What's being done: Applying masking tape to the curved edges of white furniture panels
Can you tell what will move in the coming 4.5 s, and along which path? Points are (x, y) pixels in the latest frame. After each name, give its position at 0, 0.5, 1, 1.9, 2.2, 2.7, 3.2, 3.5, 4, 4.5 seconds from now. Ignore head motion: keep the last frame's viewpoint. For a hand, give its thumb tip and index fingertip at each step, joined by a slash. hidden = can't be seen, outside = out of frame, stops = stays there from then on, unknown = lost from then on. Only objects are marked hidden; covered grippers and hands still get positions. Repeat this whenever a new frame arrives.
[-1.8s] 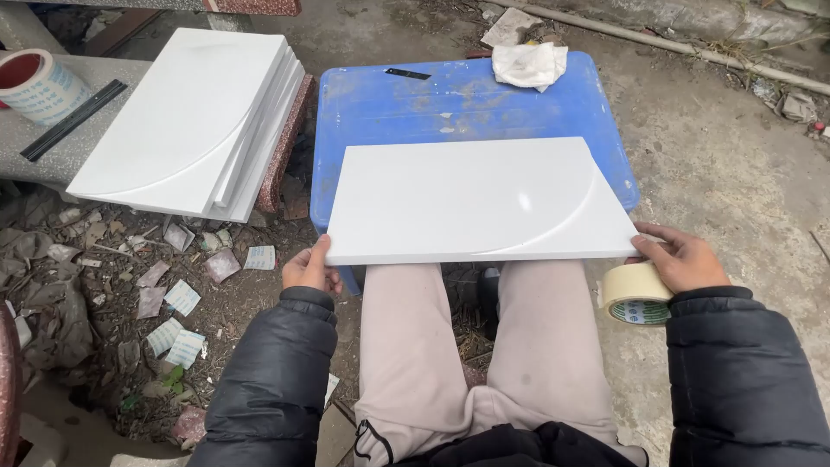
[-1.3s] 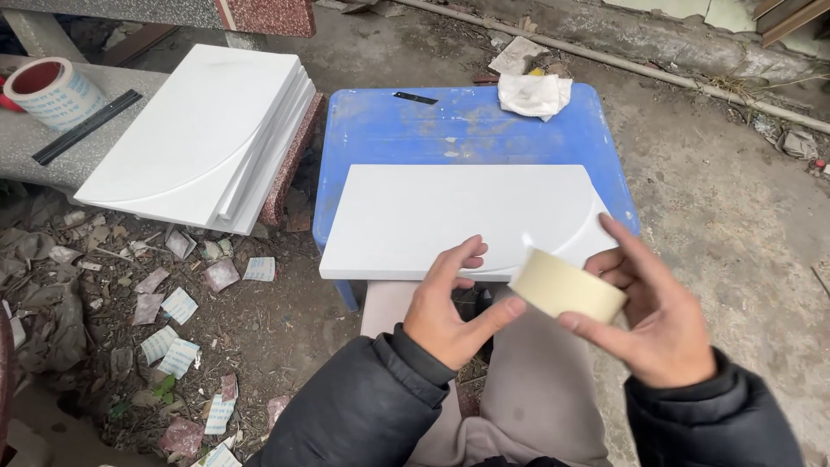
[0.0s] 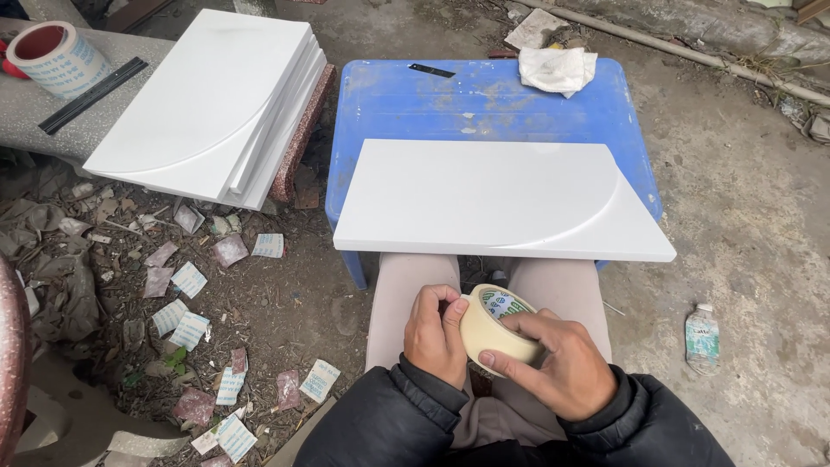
cream masking tape roll: (501, 331) (504, 333) (528, 335) (515, 290) (515, 288) (515, 285) stops
left hand: (453, 302)/(455, 302) (466, 303)/(465, 304) (425, 294)/(422, 293) (326, 252)/(326, 251) (326, 248)/(327, 248) (328, 246)/(330, 245) (328, 246)/(331, 245) (328, 245)/(331, 244) (328, 246)/(331, 245) (319, 243)/(322, 242)
right hand: (487, 360)/(495, 335) (484, 362)/(498, 337) (500, 338)/(531, 338) (479, 298)/(525, 316) (483, 296)/(525, 310) (484, 292)/(527, 308) (484, 292)/(531, 312) (485, 292)/(531, 312) (486, 292)/(530, 311) (497, 297)/(532, 304)

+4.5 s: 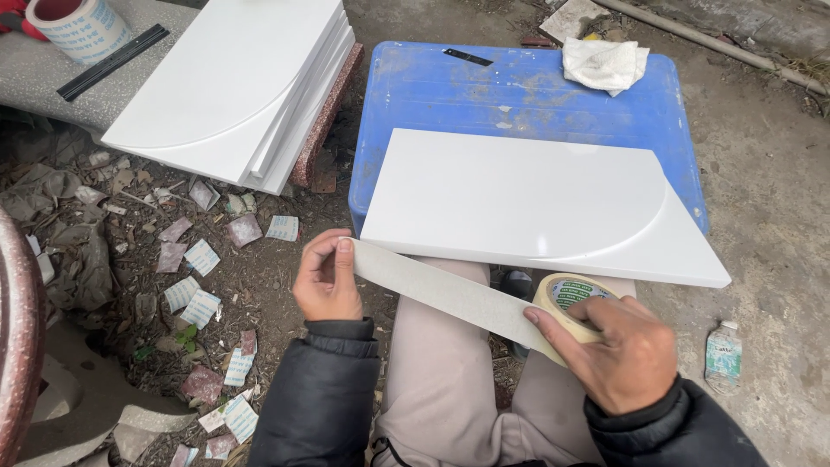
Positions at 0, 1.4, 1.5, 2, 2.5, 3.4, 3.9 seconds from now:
white furniture panel: (532, 202) (532, 202) (532, 202) (532, 202) (532, 202) (574, 132) (559, 136)
cream masking tape roll: (576, 309) outside outside outside outside (722, 13) (722, 13)
blue plastic stool: (527, 122) (527, 122) (527, 122) (527, 122) (527, 122) (527, 122) (529, 169)
left hand: (345, 243)/(348, 241) (513, 102)/(513, 105) (536, 107)/(537, 109) (573, 108)/(570, 114) (474, 259)/(487, 183) (416, 145)/(407, 121) (428, 138)/(421, 130)
right hand: (534, 314)/(573, 325) (612, 61)/(592, 67) (625, 53)/(592, 50) (627, 42)/(597, 44) (640, 74)/(649, 95) (696, 212)/(659, 232) (572, 202)/(563, 221)

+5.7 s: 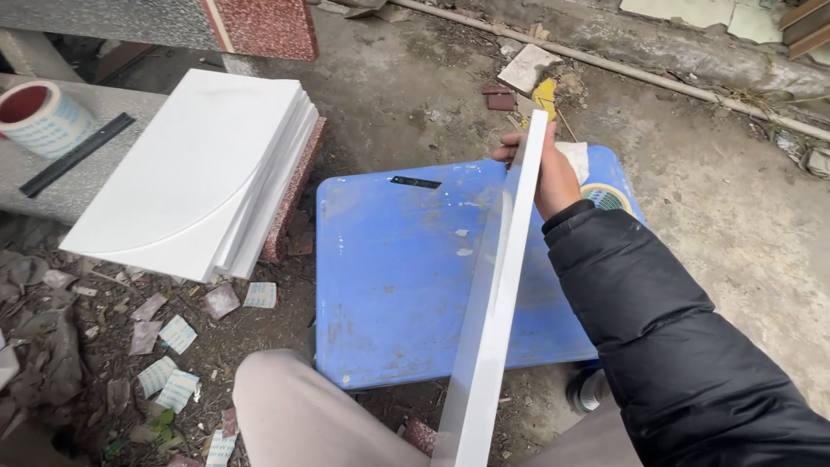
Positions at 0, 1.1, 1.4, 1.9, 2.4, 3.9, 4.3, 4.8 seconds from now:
white furniture panel: (495, 298) (484, 275) (482, 285) (485, 284) (439, 312) (443, 310) (451, 293) (434, 295)
cream masking tape roll: (604, 201) (677, 224) (698, 287) (382, 227) (350, 266) (370, 273) (392, 312) (355, 299)
left hand: outside/(465, 466) (409, 451)/(439, 361) (344, 380)/(386, 311) (361, 288)/(376, 254) (287, 290)/(269, 268) (253, 282)/(271, 288) (261, 304)/(279, 317) (268, 335)/(262, 355)
right hand: (553, 125)/(501, 140) (676, 241)/(670, 203) (724, 222)/(732, 187) (425, 232)/(430, 151) (422, 257)/(433, 175) (433, 264)/(420, 223) (489, 317)/(501, 262) (571, 292)/(575, 303)

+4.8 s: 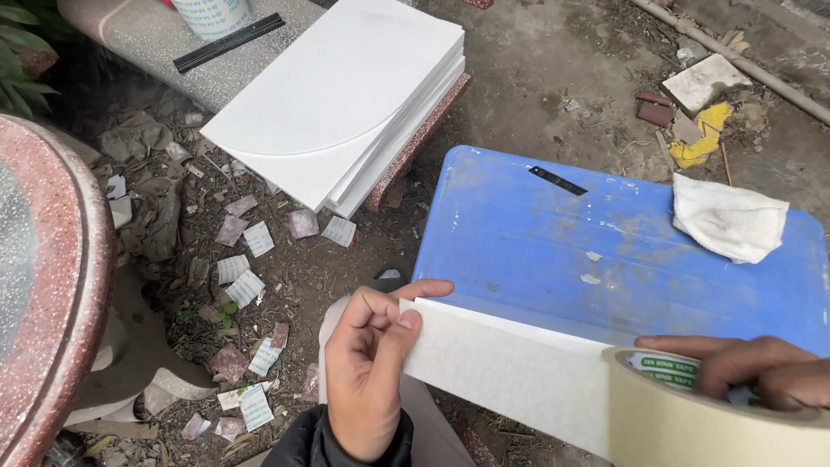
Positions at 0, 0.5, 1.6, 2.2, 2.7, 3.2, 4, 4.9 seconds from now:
white furniture panel: (584, 331) (593, 338) (596, 337) (598, 349) (597, 344) (627, 345) (607, 359) (609, 359)
cream masking tape roll: (713, 413) (715, 422) (700, 408) (717, 428) (744, 434) (802, 446) outside (746, 459)
left hand: (408, 314)/(398, 335) (407, 315)/(393, 334) (399, 321)/(385, 337) (396, 323)/(384, 338) (399, 315)/(386, 333) (398, 311)/(387, 325) (397, 322)/(385, 336) (396, 328)/(381, 344)
right hand: (748, 391)/(751, 407) (761, 415)/(778, 443) unknown

